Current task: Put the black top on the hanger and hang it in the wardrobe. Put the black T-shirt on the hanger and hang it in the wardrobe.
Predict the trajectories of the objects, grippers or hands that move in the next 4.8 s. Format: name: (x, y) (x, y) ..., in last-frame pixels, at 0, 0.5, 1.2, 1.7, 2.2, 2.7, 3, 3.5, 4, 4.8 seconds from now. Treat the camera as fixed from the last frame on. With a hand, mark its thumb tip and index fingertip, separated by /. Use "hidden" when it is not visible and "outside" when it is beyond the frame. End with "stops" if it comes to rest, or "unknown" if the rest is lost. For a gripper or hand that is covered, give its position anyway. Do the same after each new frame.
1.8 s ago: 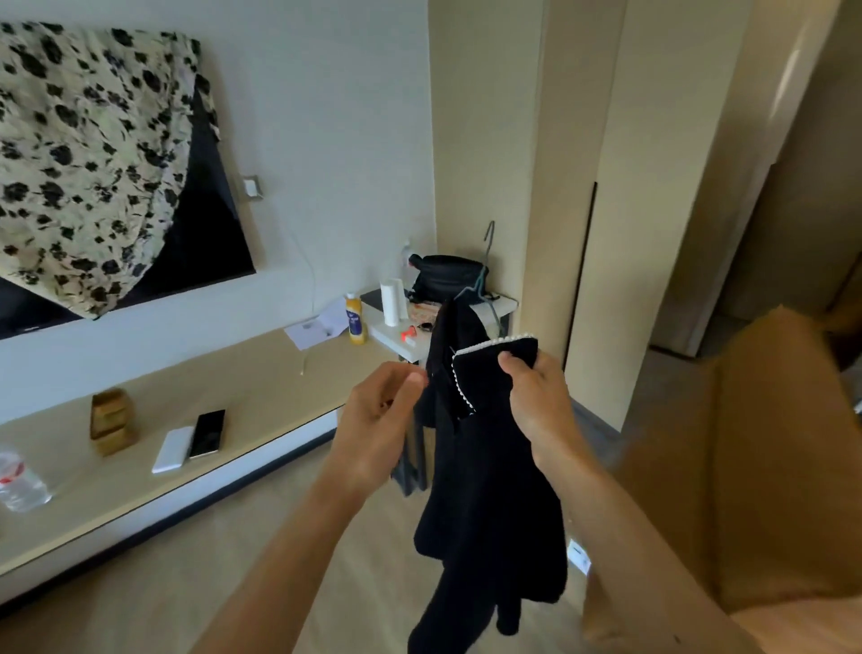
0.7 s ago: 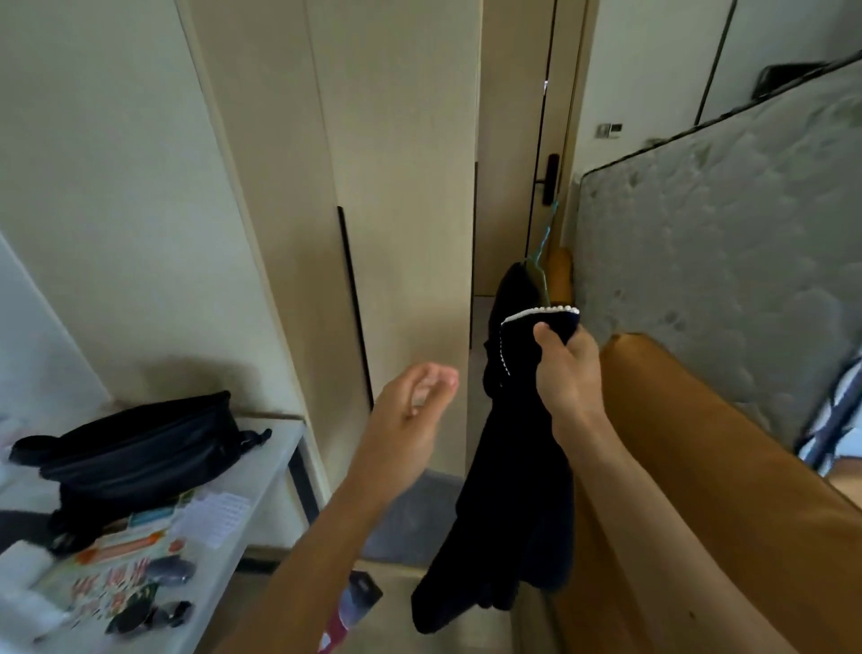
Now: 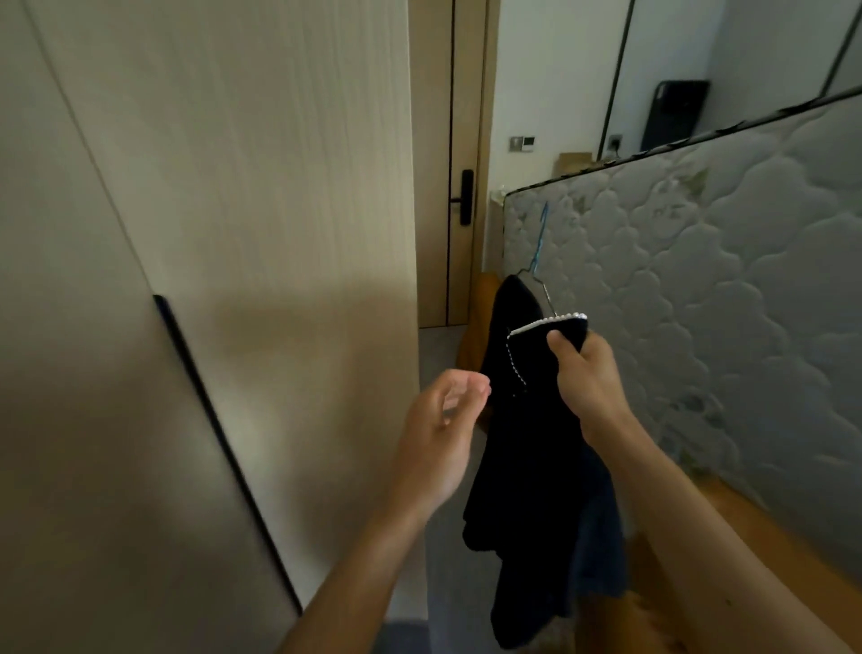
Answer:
black top with pearl-trimmed collar: (539, 465) (508, 314) (449, 215) (333, 197) (202, 158) (138, 174) (146, 193) (169, 181) (243, 170) hidden
teal wire hanger: (533, 267) (492, 202) (415, 150) (296, 114) (135, 25) (67, 49) (71, 54) (122, 51) (199, 74) hidden
left hand: (486, 381)/(496, 388) (495, 270)/(505, 278) (406, 200)/(406, 207) (294, 164)/(295, 176) (212, 97)/(203, 108) (180, 104)/(175, 115) (191, 124)/(188, 137) (223, 127)/(214, 138) (290, 162)/(284, 172) (497, 225)/(483, 236)
right hand: (554, 331)/(539, 337) (510, 247)/(502, 256) (440, 185)/(435, 192) (308, 148)/(309, 156) (137, 46)/(138, 50) (65, 76)/(67, 92) (75, 97)/(77, 107) (128, 111)/(132, 120) (228, 149)/(240, 164) (489, 241)/(489, 250)

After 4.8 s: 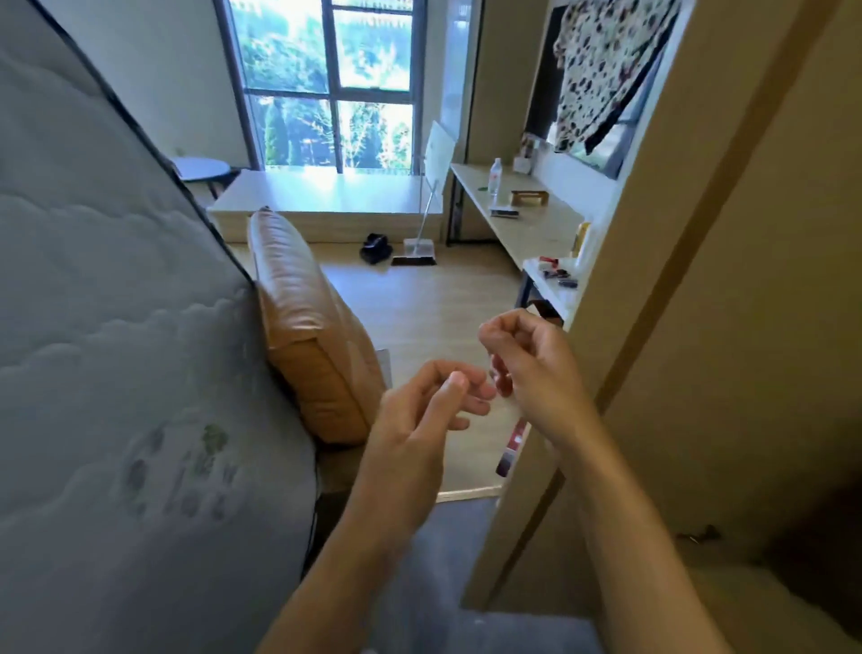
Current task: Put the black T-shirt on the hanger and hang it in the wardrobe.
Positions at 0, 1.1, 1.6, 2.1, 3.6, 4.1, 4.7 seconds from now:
left hand: (459, 374)/(490, 384) (362, 209)/(372, 220) (426, 181)/(431, 187) (409, 160)/(413, 169) (230, 94)/(233, 97) (142, 91)/(142, 96) (10, 118)/(9, 119)
right hand: (481, 322)/(479, 336) (395, 213)/(393, 218) (436, 194)/(436, 196) (418, 165)/(418, 167) (228, 109)/(230, 115) (135, 107)/(139, 111) (7, 136)/(17, 140)

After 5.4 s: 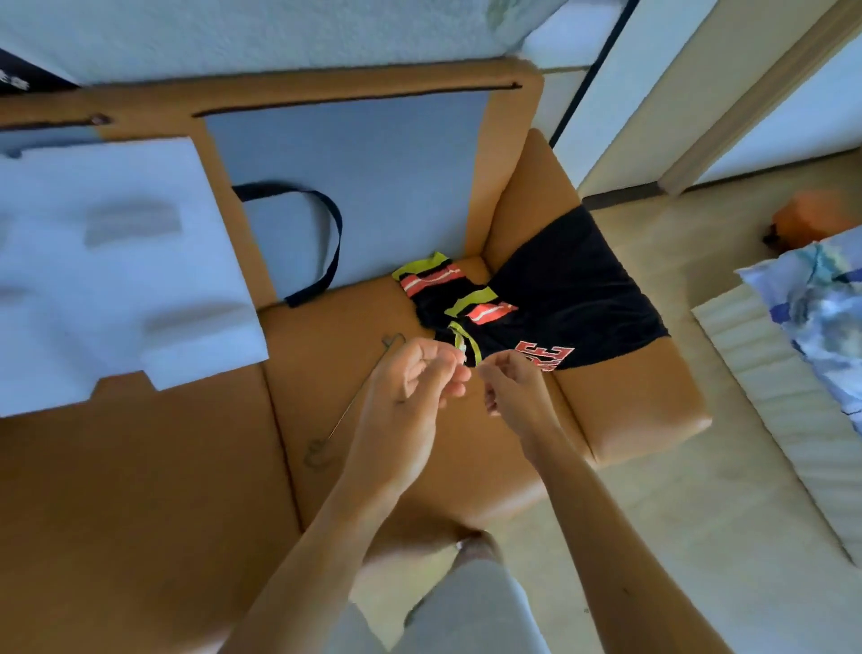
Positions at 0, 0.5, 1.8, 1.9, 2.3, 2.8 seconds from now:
black T-shirt with red lettering: (545, 299) (545, 299) (522, 314) (517, 286) (471, 250) (285, 135)
left hand: (450, 353)/(466, 364) (475, 315)/(485, 319) (528, 296)/(507, 256) (557, 256)/(532, 204) outside unknown
right hand: (483, 364)/(481, 374) (474, 330)/(479, 313) (536, 275)/(528, 228) (562, 241)/(552, 181) outside unknown

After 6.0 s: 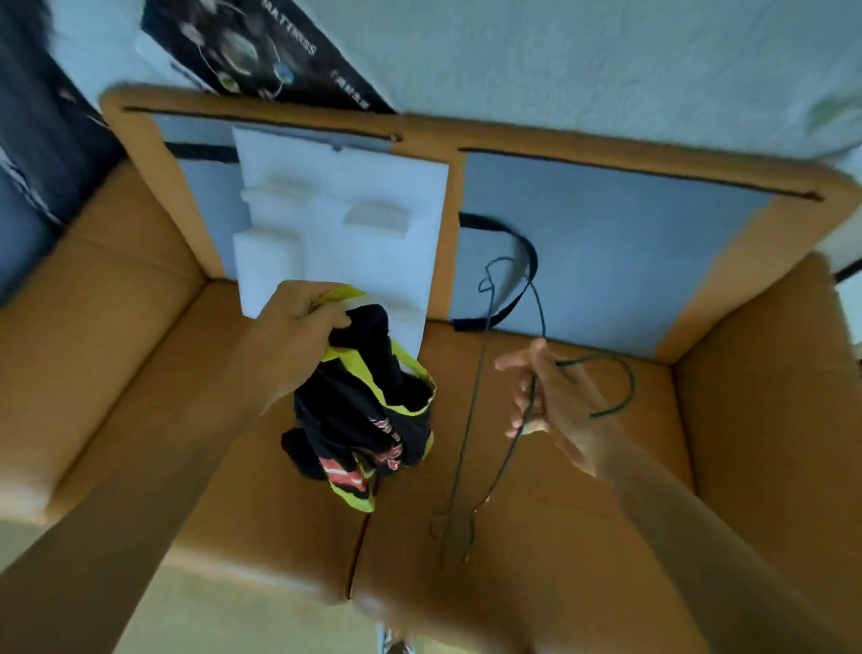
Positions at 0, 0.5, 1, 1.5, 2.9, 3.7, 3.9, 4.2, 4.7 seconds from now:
black T-shirt with red lettering: (364, 405) (527, 330) hidden hidden hidden hidden hidden hidden hidden
left hand: (347, 312)/(354, 321) outside unknown

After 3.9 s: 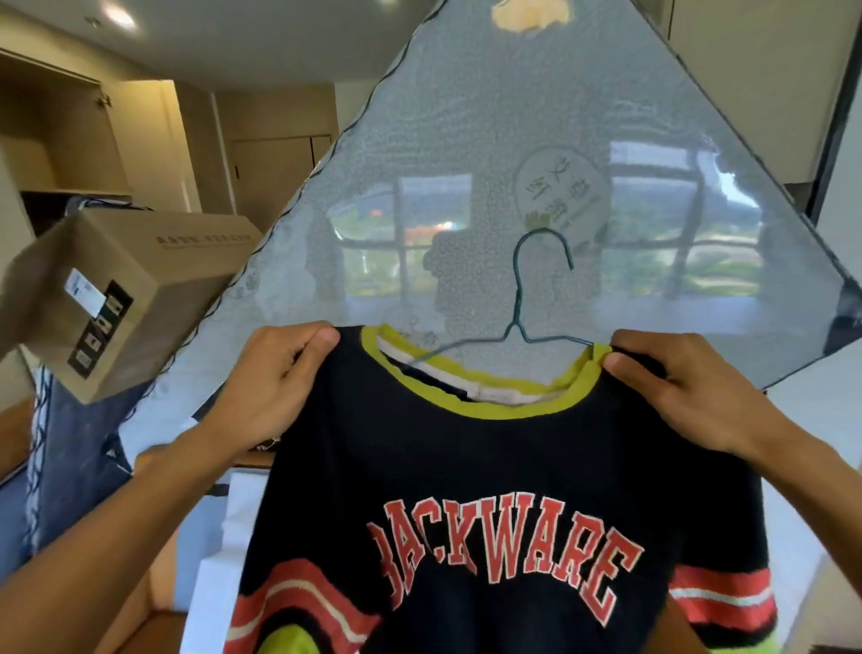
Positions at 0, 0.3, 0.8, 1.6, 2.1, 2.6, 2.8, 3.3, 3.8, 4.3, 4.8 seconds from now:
black T-shirt with red lettering: (492, 519) (492, 515) (490, 493) (354, 520) outside hidden hidden hidden hidden hidden outside
teal wire hanger: (516, 333) (500, 309) (457, 265) (282, 282) outside hidden hidden hidden hidden outside outside
left hand: (335, 325)/(308, 367) (384, 335)/(367, 378) (335, 295)/(326, 342) (33, 414)/(39, 479) unknown
right hand: (606, 353)/(638, 384) (596, 344)/(613, 371) (666, 321)/(642, 333) (462, 301)/(468, 335) outside/(12, 382) unknown

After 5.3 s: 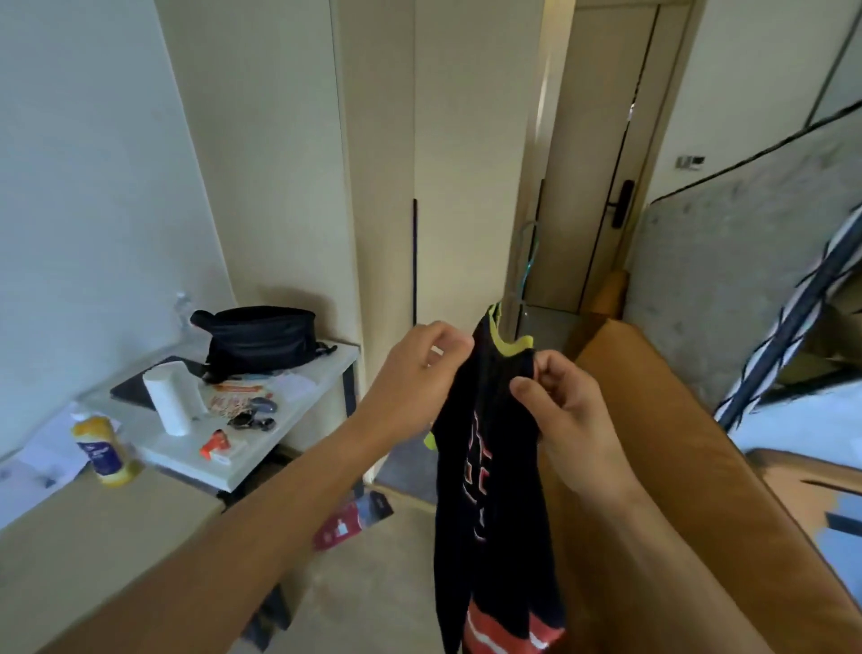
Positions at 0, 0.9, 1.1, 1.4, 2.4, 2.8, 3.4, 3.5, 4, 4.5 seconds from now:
black T-shirt with red lettering: (493, 485) (515, 270) (529, 260) (535, 239) (562, 206) (544, 180) (509, 158) (501, 155) (466, 141) (445, 150)
teal wire hanger: (520, 297) (538, 190) (546, 189) (552, 179) (552, 168) (534, 150) (499, 121) (491, 118) (456, 101) (436, 107)
left hand: (468, 333)/(476, 343) (498, 214)/(505, 223) (512, 207)/(519, 216) (529, 203)/(533, 208) (547, 186)/(555, 187) (520, 178)/(526, 182) (492, 156)/(496, 161) (494, 146)/(494, 152) (480, 121)/(481, 127) (476, 130)/(474, 136)
right hand: (515, 384)/(517, 395) (535, 214)/(539, 224) (549, 210)/(549, 217) (554, 200)/(555, 207) (563, 182)/(563, 189) (553, 162)/(549, 165) (508, 126)/(511, 128) (499, 123)/(501, 125) (459, 104)/(463, 108) (442, 115)/(439, 118)

